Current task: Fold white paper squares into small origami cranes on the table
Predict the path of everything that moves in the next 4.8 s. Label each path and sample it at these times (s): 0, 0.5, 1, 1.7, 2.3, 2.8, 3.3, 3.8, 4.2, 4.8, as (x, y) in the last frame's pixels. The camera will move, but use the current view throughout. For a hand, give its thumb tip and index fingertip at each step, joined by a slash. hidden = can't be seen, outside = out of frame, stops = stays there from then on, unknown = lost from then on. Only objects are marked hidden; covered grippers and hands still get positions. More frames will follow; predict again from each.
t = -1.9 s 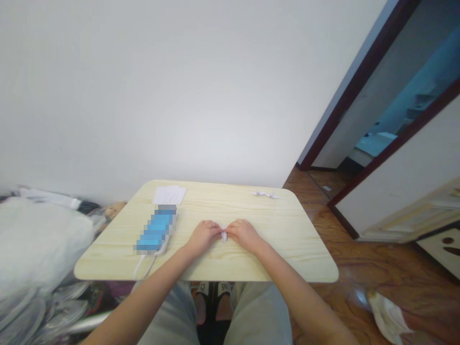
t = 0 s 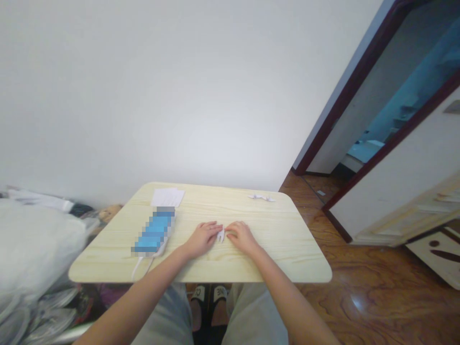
small white origami crane: (221, 235) (221, 226) (218, 226) (218, 230) (218, 236) (217, 235) (214, 233) (213, 232) (213, 235) (214, 220)
left hand: (216, 236)/(225, 229) (220, 229)/(220, 230) (220, 228)/(217, 231) (218, 231)/(218, 232) (218, 228)/(219, 231) (219, 228)/(220, 231) (216, 226)/(216, 231) (215, 225)/(213, 232) stops
right hand: (228, 236)/(224, 231) (222, 227)/(220, 228) (223, 224)/(220, 222) (223, 226)/(220, 226) (222, 228)/(220, 228) (222, 228)/(219, 227) (220, 226)/(218, 226) (220, 226)/(218, 227) (221, 225)/(220, 228) (227, 223)/(225, 227)

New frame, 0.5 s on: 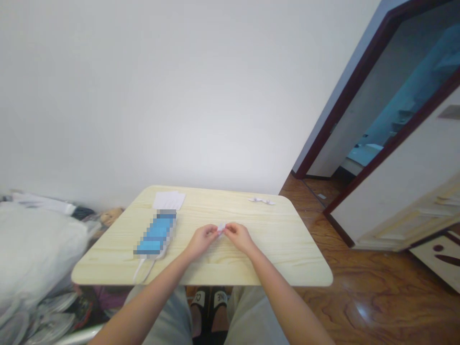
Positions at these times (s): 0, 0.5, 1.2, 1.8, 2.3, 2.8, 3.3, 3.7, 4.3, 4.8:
small white origami crane: (221, 229) (219, 229) (219, 233) (218, 238) (218, 237) (216, 235) (214, 235) (214, 238) (215, 222) (223, 226)
right hand: (223, 230)/(221, 231) (224, 227)/(221, 225) (224, 228)/(221, 228) (223, 231)/(221, 231) (223, 230)/(220, 230) (221, 228)/(219, 228) (221, 229)/(219, 230) (222, 227)/(221, 230) (227, 225)/(225, 229) (226, 222)/(226, 232)

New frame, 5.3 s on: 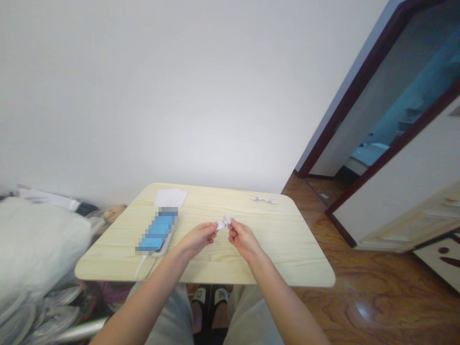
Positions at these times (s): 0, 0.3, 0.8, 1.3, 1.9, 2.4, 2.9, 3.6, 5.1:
small white origami crane: (224, 223) (226, 219) (233, 219) (250, 213) (283, 202) (279, 202) (276, 202) (280, 203) (280, 203)
left hand: (220, 227)/(217, 233) (222, 222)/(219, 228) (228, 219)/(224, 227) (235, 214)/(236, 218) (242, 218)/(242, 217) (244, 217)/(245, 217) (244, 217)/(245, 218) (226, 220)/(229, 218) (154, 218)/(160, 214)
right hand: (231, 219)/(230, 226) (236, 221)/(236, 224) (237, 223)/(236, 222) (257, 215)/(256, 217) (288, 203)/(286, 205) (284, 203)/(283, 205) (283, 204)/(282, 206) (247, 214)/(244, 215) (194, 198)/(194, 200)

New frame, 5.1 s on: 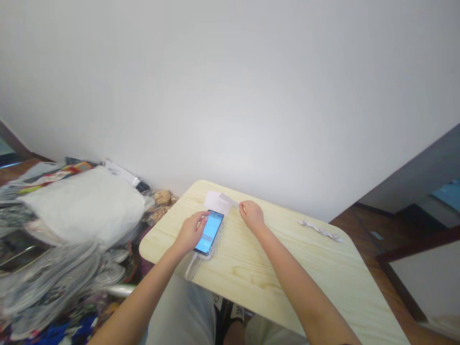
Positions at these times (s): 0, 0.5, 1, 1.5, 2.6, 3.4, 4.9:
white paper square: (227, 200) (251, 217) (273, 246) (279, 249) (274, 249) (272, 260) (286, 251)
left hand: (206, 218)/(210, 215) (216, 218)/(219, 214) (260, 242)/(259, 227) (264, 240)/(267, 242) (270, 248)/(264, 244) (267, 261)/(267, 252) (271, 244)/(266, 238)
right hand: (241, 206)/(240, 207) (267, 223)/(263, 225) (292, 250)/(289, 254) (297, 251)/(293, 249) (284, 254)/(282, 251) (275, 265)/(276, 257) (297, 247)/(293, 248)

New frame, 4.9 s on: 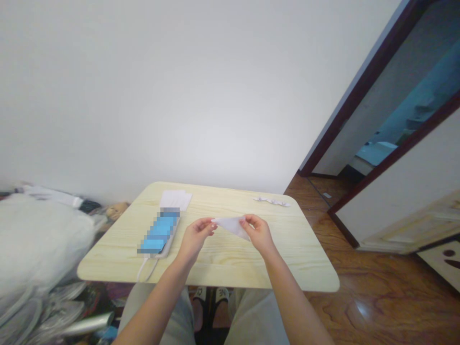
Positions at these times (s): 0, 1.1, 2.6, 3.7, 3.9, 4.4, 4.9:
white paper square: (233, 226) (234, 229) (232, 232) (225, 225) (225, 225) (224, 225) (224, 221)
left hand: (217, 224)/(216, 221) (219, 225)/(217, 229) (227, 228)/(227, 233) (220, 225)/(220, 227) stops

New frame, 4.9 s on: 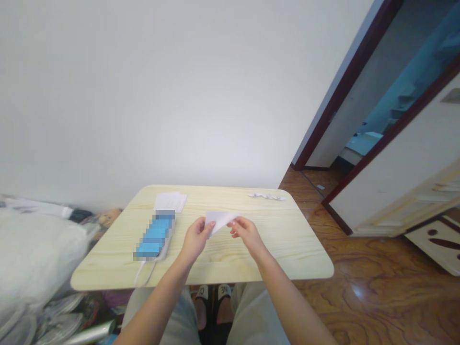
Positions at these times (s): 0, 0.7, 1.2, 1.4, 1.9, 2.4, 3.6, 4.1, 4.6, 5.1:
white paper square: (219, 219) (226, 216) (228, 216) (228, 217) (241, 210) (226, 220) (225, 230) (232, 226) (225, 232) (223, 241)
left hand: (215, 222)/(214, 225) (224, 225)/(227, 228) (216, 225)/(218, 229) (214, 225)/(217, 229) (198, 222)/(201, 222) (220, 229)/(220, 230) (219, 238)/(216, 236) (216, 234)/(216, 231) (221, 233)/(221, 236) (218, 234)/(219, 236)
right hand: (232, 220)/(230, 223) (231, 223)/(230, 231) (228, 225)/(226, 233) (228, 224)/(226, 232) (241, 219)/(240, 231) (224, 228)/(222, 231) (231, 236)/(228, 230) (231, 227)/(230, 223) (226, 230)/(225, 224) (231, 232)/(224, 235)

